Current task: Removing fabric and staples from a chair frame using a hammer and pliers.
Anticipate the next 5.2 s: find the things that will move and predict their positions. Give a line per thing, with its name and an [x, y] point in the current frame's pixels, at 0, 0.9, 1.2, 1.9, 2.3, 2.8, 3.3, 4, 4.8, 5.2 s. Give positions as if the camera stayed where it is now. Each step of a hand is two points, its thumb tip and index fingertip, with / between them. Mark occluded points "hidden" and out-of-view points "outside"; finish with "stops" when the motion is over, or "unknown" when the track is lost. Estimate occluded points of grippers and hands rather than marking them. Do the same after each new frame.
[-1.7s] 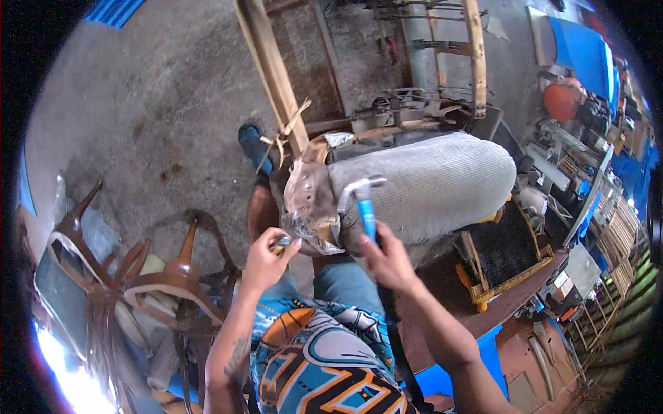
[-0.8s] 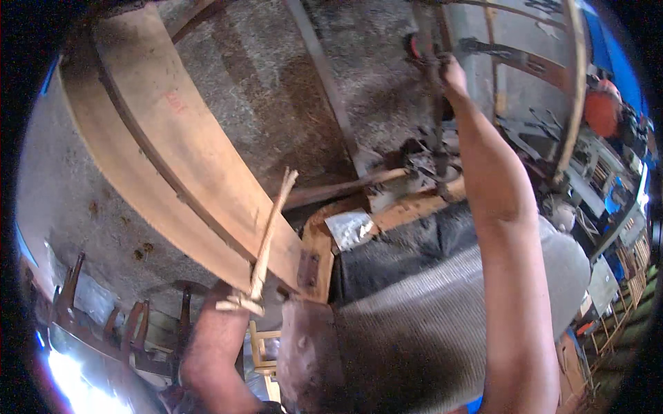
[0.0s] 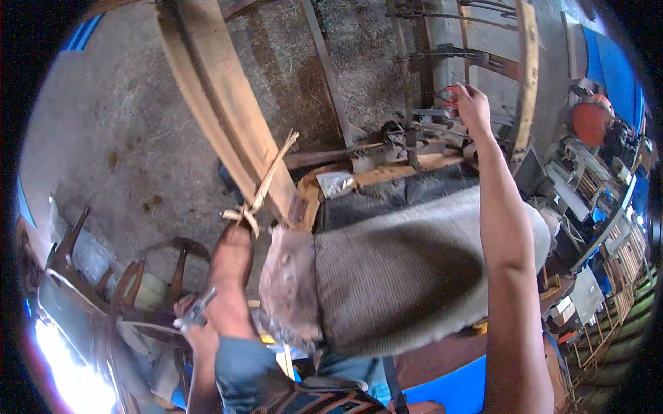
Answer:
claw hammer with blue handle: [195, 310] [236, 383] [204, 333] [202, 326] [204, 323] [202, 322] [217, 322] [212, 320] [228, 324] [225, 313]
red-handled pliers: [452, 98] [264, 404] [305, 330] [321, 318] [317, 318] [322, 329] [316, 319] [307, 333] [295, 333] [317, 333]
yellow and black utility knife: hidden [231, 394] [203, 343] [203, 335] [204, 333] [202, 331] [217, 333] [213, 330] [227, 336] [226, 329]
left hand: [220, 285]/[214, 280] [242, 384]/[236, 379] [209, 344]/[201, 336] [208, 336]/[203, 330] [208, 333]/[203, 327] [207, 331]/[201, 326] [222, 333]/[216, 329] [218, 330]/[211, 323] [233, 335]/[224, 328] [242, 330]/[229, 319]
right hand: [452, 82]/[453, 88] [261, 413]/[261, 405] [316, 360]/[312, 334] [325, 351]/[333, 322] [319, 350]/[330, 326] [312, 327]/[318, 340] [325, 345]/[330, 326] [295, 336]/[310, 341] [285, 344]/[289, 344] [332, 356]/[332, 336]

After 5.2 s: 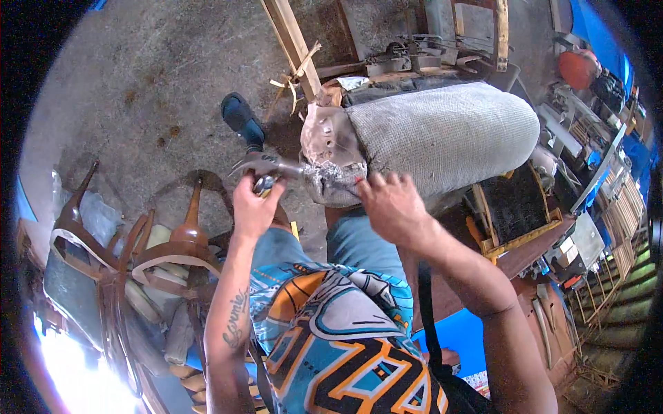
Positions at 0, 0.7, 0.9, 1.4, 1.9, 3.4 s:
claw hammer with blue handle: [265, 167] [292, 146] [287, 139] [292, 139] [296, 148] [281, 221]
red-handled pliers: [355, 184] [350, 163] [338, 175] [347, 191] [339, 191] [317, 221]
yellow and black utility knife: [263, 186] [291, 169] [285, 160] [292, 161] [291, 167] hidden
left hand: [282, 181]/[267, 177] [306, 175]/[297, 167] [298, 168]/[287, 165] [309, 174]/[295, 164] [306, 179]/[295, 163] [283, 238]/[285, 224]
right hand: [374, 203]/[371, 183] [368, 184]/[368, 166] [354, 190]/[364, 184] [341, 180]/[348, 202] [336, 199]/[347, 206] [333, 237]/[325, 216]

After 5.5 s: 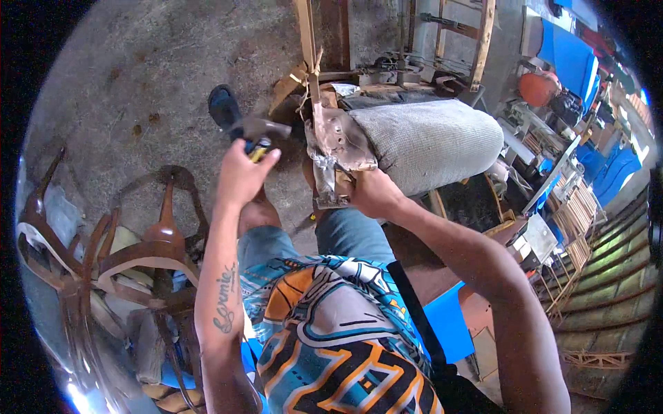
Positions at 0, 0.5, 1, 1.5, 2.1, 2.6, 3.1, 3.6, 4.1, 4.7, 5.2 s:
claw hammer with blue handle: [258, 129] [315, 135] [314, 136] [311, 137] [305, 139] [313, 137] [313, 136] [315, 136] [305, 140] stops
red-handled pliers: [348, 178] [340, 189] [367, 163] [343, 174] [359, 157] [346, 159] [334, 171] [336, 184] [356, 158] [346, 162] [330, 168]
yellow and black utility knife: [258, 151] [315, 157] [312, 158] [309, 158] [303, 159] [311, 159] [311, 158] [313, 156] [303, 161] stops
left hand: [277, 152]/[255, 151] [326, 168]/[306, 149] [322, 167]/[304, 149] [318, 167]/[302, 153] [312, 169]/[297, 155] [321, 168]/[307, 155] [318, 166]/[303, 150] [320, 165]/[304, 150] [311, 169]/[295, 158] [313, 167]/[298, 156] [313, 166]/[298, 153]
right hand: [350, 186]/[355, 187] [338, 195]/[344, 195] [381, 182]/[379, 162] [346, 190]/[358, 185] [370, 179]/[370, 167] [360, 176]/[361, 154] [351, 191]/[353, 182] [329, 190]/[332, 196] [375, 179]/[375, 161] [361, 187]/[362, 163] [340, 191]/[342, 188]

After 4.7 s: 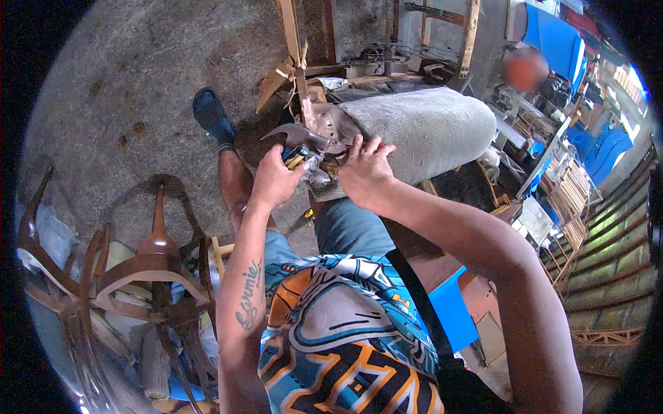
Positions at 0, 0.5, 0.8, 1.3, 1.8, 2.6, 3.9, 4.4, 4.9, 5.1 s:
claw hammer with blue handle: [295, 136] [297, 135] [293, 130] [289, 136] [293, 136] [258, 126] [294, 137] [294, 136] [288, 135] [275, 132]
red-handled pliers: [339, 156] [323, 164] [326, 165] [324, 178] [334, 162] [340, 165] [338, 162] [330, 163] [332, 168] [335, 176]
yellow and black utility knife: [295, 158] [296, 157] [293, 152] [290, 157] [294, 158] [261, 145] [298, 152] [303, 152] [292, 152] [280, 148]
left hand: [305, 164]/[288, 154] [306, 163]/[289, 151] [304, 160]/[290, 155] [295, 164]/[281, 156] [303, 167]/[288, 158] [281, 148]/[269, 148] [309, 170]/[309, 165] [317, 167]/[306, 159] [307, 165]/[299, 159] [296, 162]/[292, 160]
right hand: [357, 181]/[356, 156] [335, 187]/[337, 184] [328, 166]/[336, 181] [320, 189]/[326, 193] [360, 186]/[359, 160] [341, 165]/[343, 171] [347, 176]/[360, 166] [338, 177]/[350, 172] [328, 178]/[342, 186] [324, 182]/[329, 194]

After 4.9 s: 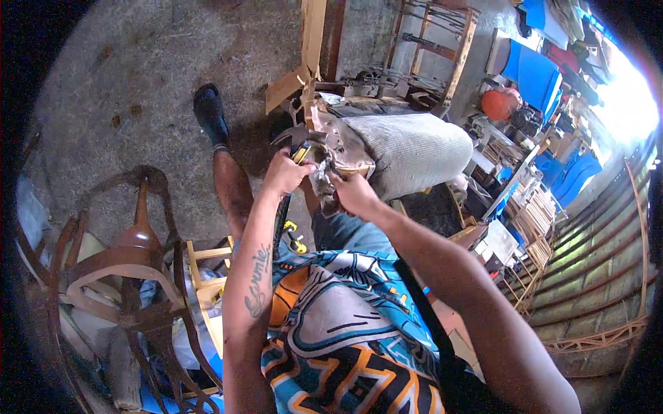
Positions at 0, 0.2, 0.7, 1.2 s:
red-handled pliers: [336, 174] [336, 182] [335, 176] [351, 166]
left hand: [314, 168]/[305, 162] [305, 164]/[299, 162] [317, 157]/[295, 151] [324, 164]/[299, 154]
right hand: [332, 182]/[342, 191] [327, 186]/[328, 199] [343, 193]/[344, 187] [370, 187]/[365, 164]

